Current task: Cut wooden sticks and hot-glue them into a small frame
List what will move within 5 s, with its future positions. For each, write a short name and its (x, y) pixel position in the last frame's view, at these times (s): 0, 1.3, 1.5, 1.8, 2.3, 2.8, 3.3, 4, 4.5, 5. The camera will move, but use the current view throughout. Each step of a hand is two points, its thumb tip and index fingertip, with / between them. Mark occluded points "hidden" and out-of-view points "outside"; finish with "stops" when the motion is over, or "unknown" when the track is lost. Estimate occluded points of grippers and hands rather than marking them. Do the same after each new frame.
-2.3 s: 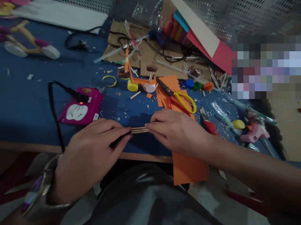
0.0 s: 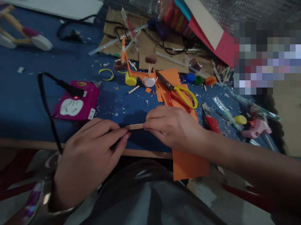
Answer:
red utility knife: (212, 122) (212, 122) (213, 124) (213, 125) (212, 150) (158, 136) (155, 136) stops
long thin wooden stick: (137, 125) (142, 124) (153, 123) stops
pair of short wooden sticks: (136, 128) (141, 127) (144, 127) stops
left hand: (125, 133)/(130, 134) (142, 149)/(140, 127) (143, 148)/(141, 127) (145, 147)/(141, 126) (144, 147)/(142, 126) (145, 147)/(142, 126) (145, 149)/(144, 126) (145, 149)/(143, 127) (146, 149)/(143, 127) (145, 147)/(143, 125)
right hand: (146, 124)/(147, 133) (145, 125)/(144, 130) (169, 117)/(164, 118) (206, 125)/(208, 111) (210, 146)/(201, 121) (167, 148)/(153, 125) (162, 151)/(151, 126) (160, 151)/(152, 126) stops

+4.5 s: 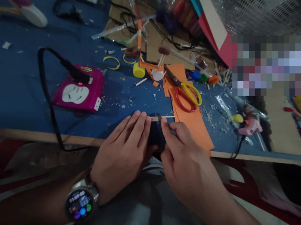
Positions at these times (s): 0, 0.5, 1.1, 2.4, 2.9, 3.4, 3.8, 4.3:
long thin wooden stick: (162, 117) (162, 117) (161, 116) (160, 114) (161, 116) (161, 115) (158, 112) (162, 115)
right hand: (168, 144)/(159, 121) (168, 145)/(159, 122) (165, 142)/(156, 119) (165, 137)/(156, 115) (169, 145)/(159, 122) (167, 141)/(155, 121) (165, 134)/(152, 115) (170, 141)/(158, 119)

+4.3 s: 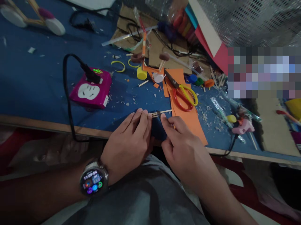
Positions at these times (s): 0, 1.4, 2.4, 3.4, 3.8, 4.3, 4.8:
red utility knife: (161, 124) (167, 100) (222, 86) (213, 91) (207, 97) (202, 98) (200, 99)
long thin wooden stick: (161, 112) (156, 106) (203, 88) (195, 80) stops
left hand: (150, 135)/(151, 115) (148, 134)/(148, 111) (210, 88)/(188, 107) (194, 85)/(186, 107) (194, 87)/(187, 107) (193, 87)/(186, 106) (191, 84)/(185, 105)
right hand: (167, 134)/(158, 116) (170, 104)/(155, 79) (208, 87)/(217, 62) (217, 94)/(206, 88) (208, 103)/(199, 91) (203, 103)/(195, 95) (201, 104)/(194, 97)

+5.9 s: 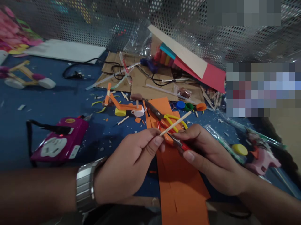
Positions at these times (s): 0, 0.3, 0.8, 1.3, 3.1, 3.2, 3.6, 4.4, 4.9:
long thin wooden stick: (175, 124) (172, 120) (171, 121) (171, 123) (175, 126) (172, 125) (169, 123) (170, 121) (172, 123)
left hand: (162, 134)/(161, 155) (160, 130)/(158, 153) (162, 133)/(161, 150) (162, 133)/(160, 154) (160, 142)/(162, 151) (161, 140)/(163, 152) (158, 132)/(159, 151) (158, 134)/(155, 150) (159, 138)/(156, 152)

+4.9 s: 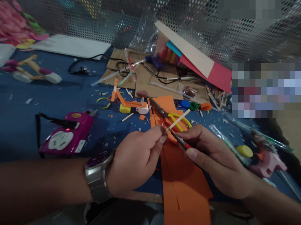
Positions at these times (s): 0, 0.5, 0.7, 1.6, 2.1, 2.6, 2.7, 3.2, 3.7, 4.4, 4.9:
red utility knife: (184, 144) (185, 145) (181, 140) (195, 137) stops
long thin wooden stick: (177, 121) (179, 123) (173, 121) (185, 135) (181, 159) (180, 163) (179, 163) (185, 168) (185, 171) (186, 175) (186, 174)
left hand: (163, 136)/(160, 149) (164, 138)/(162, 148) (166, 132)/(165, 148) (172, 141)/(169, 160) (175, 160)/(160, 174) (179, 164)/(165, 175) (181, 165)/(165, 175) (184, 168)/(174, 184) (182, 173)/(169, 190) (185, 178)/(169, 192) (186, 175)/(170, 190)
right hand: (184, 150)/(179, 143) (183, 150)/(176, 142) (181, 146)/(174, 139) (189, 130)/(184, 116) (186, 164)/(182, 170) (181, 167)/(193, 178) (181, 167)/(195, 177) (188, 175)/(200, 188) (190, 183)/(201, 194) (191, 186)/(203, 198) (189, 183)/(201, 195)

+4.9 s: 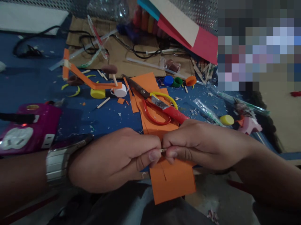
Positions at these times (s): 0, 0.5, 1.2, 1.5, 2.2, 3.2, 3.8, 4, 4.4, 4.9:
long thin wooden stick: (163, 151) (158, 138) (154, 115) (139, 127) (118, 144) (136, 144) (148, 117) (148, 118) (146, 125) (145, 123)
pair of short wooden sticks: hidden hidden hidden hidden hidden hidden (152, 122) (152, 123) (151, 129) (150, 126)
left hand: (162, 151)/(148, 168) (158, 138)/(146, 152) (146, 115)/(150, 130) (133, 129)/(138, 133) (115, 145)/(119, 142) (129, 142)/(138, 148) (162, 118)/(155, 123) (161, 123)/(157, 125) (162, 130)/(154, 125) (163, 130)/(157, 128)
right hand: (164, 158)/(178, 167) (158, 140)/(172, 150) (172, 99)/(166, 105) (170, 99)/(162, 96) (168, 103)/(160, 90) (179, 101)/(171, 94) (143, 139)/(133, 100) (141, 145)/(132, 102) (143, 157)/(135, 97) (144, 146)/(139, 109)

